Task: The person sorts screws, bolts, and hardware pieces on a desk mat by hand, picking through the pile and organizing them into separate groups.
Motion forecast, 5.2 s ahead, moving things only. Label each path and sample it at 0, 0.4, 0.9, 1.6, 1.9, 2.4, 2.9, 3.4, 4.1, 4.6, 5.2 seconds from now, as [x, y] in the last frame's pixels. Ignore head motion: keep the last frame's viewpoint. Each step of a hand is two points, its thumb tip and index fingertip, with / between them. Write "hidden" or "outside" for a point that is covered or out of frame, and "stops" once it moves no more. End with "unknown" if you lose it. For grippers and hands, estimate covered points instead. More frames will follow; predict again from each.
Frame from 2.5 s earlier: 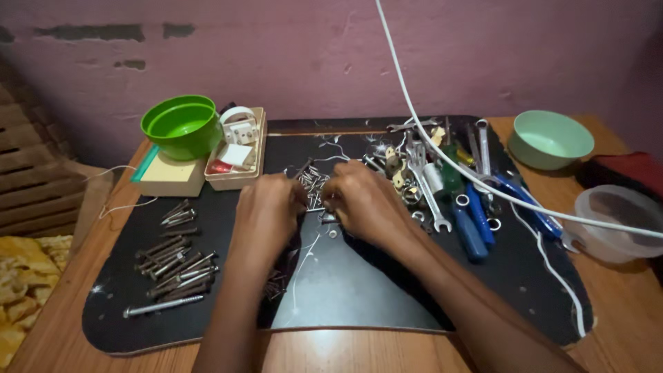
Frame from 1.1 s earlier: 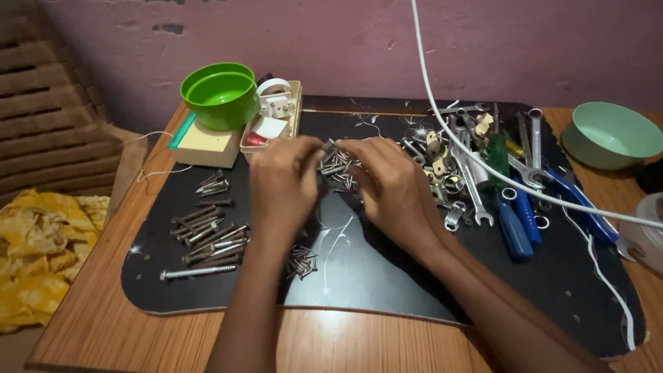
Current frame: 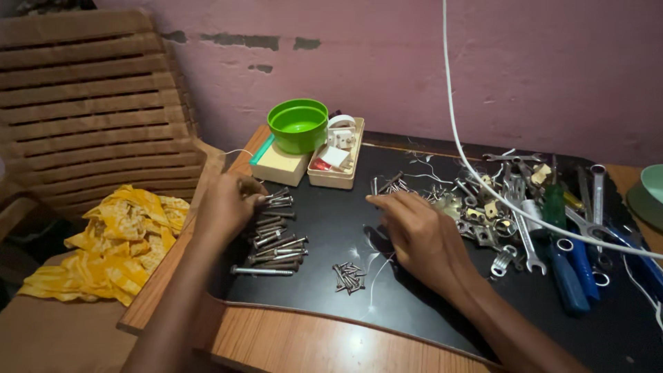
short silver bolt: [265, 197] [278, 197] [278, 194] hidden hidden hidden hidden hidden hidden hidden hidden
left hand: [263, 198]/[263, 192] [272, 198]/[271, 192] [272, 194]/[273, 187] [364, 178]/[367, 173] [363, 182]/[367, 177] [367, 188]/[369, 182] [365, 188]/[369, 184] [367, 192]/[370, 190] [397, 213]/[400, 196] [392, 207]/[392, 200] [365, 182]/[360, 179]
right hand: [392, 223]/[373, 198] [389, 227]/[369, 200] [398, 223]/[379, 200] [440, 213]/[434, 205] [436, 234]/[435, 226] [439, 238]/[441, 233] [429, 233]/[427, 229] [431, 222]/[434, 218] [406, 212]/[405, 213] [405, 212]/[399, 201] [422, 199]/[420, 197]

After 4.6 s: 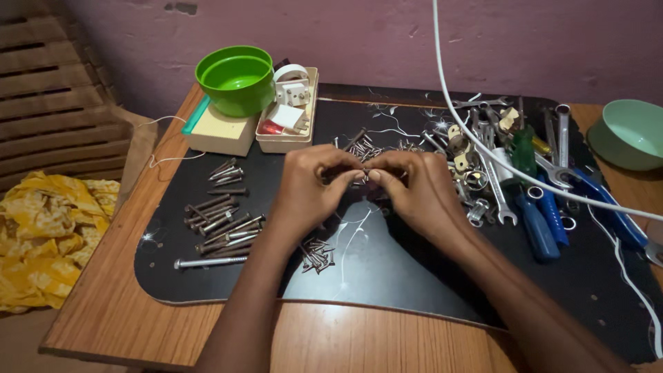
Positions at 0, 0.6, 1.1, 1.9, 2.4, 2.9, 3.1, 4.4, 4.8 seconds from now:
small steel screw: [366, 175] [364, 177] [363, 179] [212, 164] [210, 168] hidden hidden hidden hidden
thin silver screw: hidden hidden hidden hidden hidden [267, 142] [318, 165] [322, 167] [320, 160]
left hand: [359, 171]/[358, 163] [327, 145]/[321, 142] [312, 140]/[305, 140] [141, 139]/[140, 133] [165, 148]/[165, 141] [251, 150]/[249, 139] [304, 167]/[304, 156] [314, 161]/[318, 156] [307, 152]/[309, 152]
right hand: [373, 175]/[367, 164] [390, 159]/[388, 157] [373, 174]/[374, 174] [219, 160]/[215, 152] [221, 161]/[214, 159] [280, 149]/[268, 131] [327, 174]/[320, 157] [327, 180]/[322, 168] [328, 168]/[327, 161]

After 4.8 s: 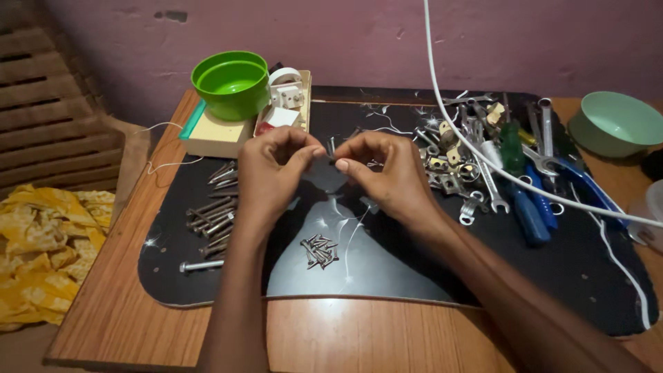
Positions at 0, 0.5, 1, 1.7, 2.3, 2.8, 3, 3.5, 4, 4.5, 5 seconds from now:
thin silver screw: [330, 156] [280, 160] [219, 167] hidden hidden hidden hidden hidden hidden hidden hidden
left hand: [317, 148]/[319, 148] [198, 119]/[185, 99] [146, 127]/[141, 122] [175, 124]/[172, 119] [322, 160]/[325, 155] [320, 164]/[323, 159] [323, 166]/[326, 161] [335, 172]/[339, 168] [350, 167]/[357, 155] [346, 169]/[352, 159] [321, 149]/[327, 142]
right hand: [338, 164]/[337, 156] [286, 162]/[285, 151] [230, 165]/[226, 162] [370, 151]/[364, 144] [414, 170]/[410, 161] [392, 192]/[394, 183] [381, 187]/[377, 179] [374, 197]/[370, 187] [364, 164]/[358, 160] [365, 170]/[361, 162] [369, 169]/[365, 160]

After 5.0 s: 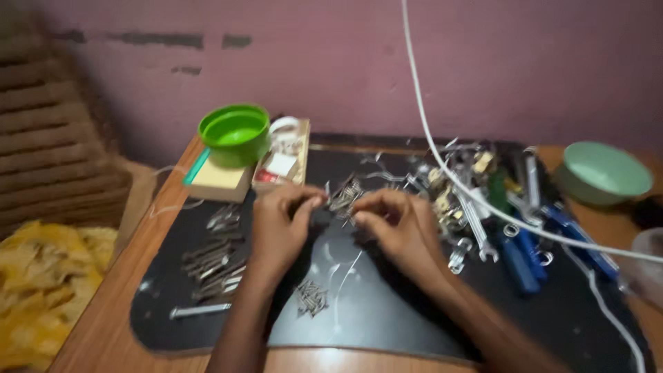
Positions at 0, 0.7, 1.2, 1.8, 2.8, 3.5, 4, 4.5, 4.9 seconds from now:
dark steel screw: [348, 218] [346, 214] [345, 209] [254, 218] [214, 215] hidden hidden hidden hidden
left hand: [316, 198]/[322, 191] [336, 213]/[335, 208] [337, 209]/[333, 210] [147, 183]/[169, 182] [118, 204]/[136, 189] [213, 174]/[222, 172] [267, 192]/[271, 185] [292, 201]/[295, 192] [298, 204]/[300, 197]
right hand: [362, 215]/[359, 207] [355, 221]/[351, 209] [356, 215]/[354, 205] [267, 213]/[260, 208] [223, 207]/[216, 203] [400, 181]/[394, 172] [400, 196]/[402, 187] [398, 195]/[401, 188] [377, 217]/[381, 211]

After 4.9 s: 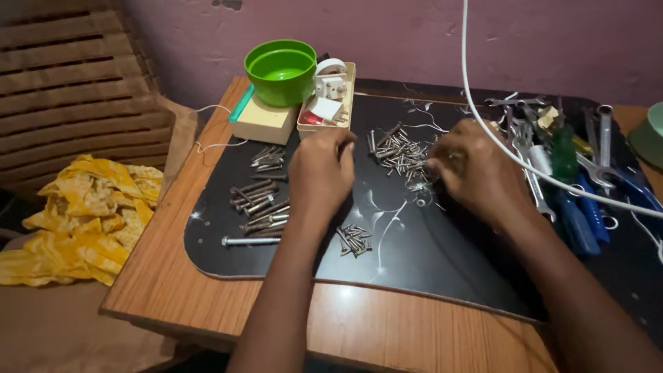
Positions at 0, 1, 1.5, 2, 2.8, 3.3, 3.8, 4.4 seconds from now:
tiny metal screw: hidden hidden hidden hidden [414, 188] [411, 187] [411, 183] [422, 161]
left hand: [349, 146]/[351, 139] [389, 183]/[389, 176] [391, 185]/[395, 179] [389, 178]/[392, 176] [379, 175]/[381, 169] [379, 166]/[379, 160] [367, 153]/[380, 145] [370, 160]/[383, 153]
right hand: [429, 167]/[434, 160] [433, 180]/[434, 174] [421, 178]/[428, 169] [411, 181]/[422, 177] [422, 187]/[429, 182] [417, 192]/[422, 186] [412, 186]/[421, 185] [433, 166]/[427, 159]

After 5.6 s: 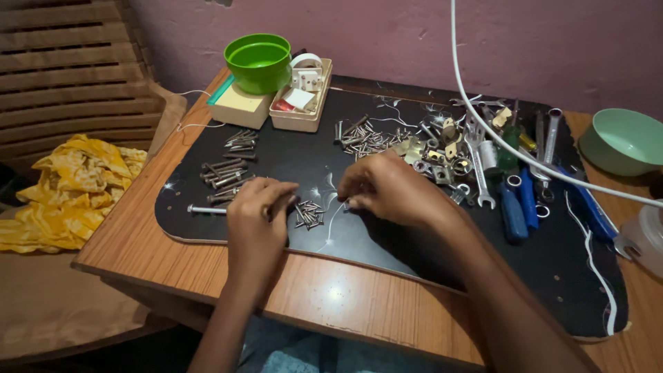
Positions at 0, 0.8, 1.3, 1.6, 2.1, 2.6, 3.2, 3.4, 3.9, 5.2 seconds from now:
tiny metal screw: [345, 205] [319, 203] hidden hidden hidden hidden hidden hidden hidden hidden
left hand: [288, 196]/[292, 185] [287, 200]/[290, 188] [282, 209]/[281, 190] [281, 212]/[281, 189] [283, 215]/[280, 188] [283, 215]/[280, 186] [281, 216]/[279, 187] [281, 219]/[277, 189] stops
right hand: [349, 206]/[340, 194] [324, 200]/[325, 193] [312, 209]/[304, 188] [305, 222]/[287, 196] [302, 214]/[298, 200] [301, 217]/[299, 207] [301, 215]/[304, 205] [297, 215]/[301, 205] [298, 205]/[306, 202] [301, 202]/[298, 196]

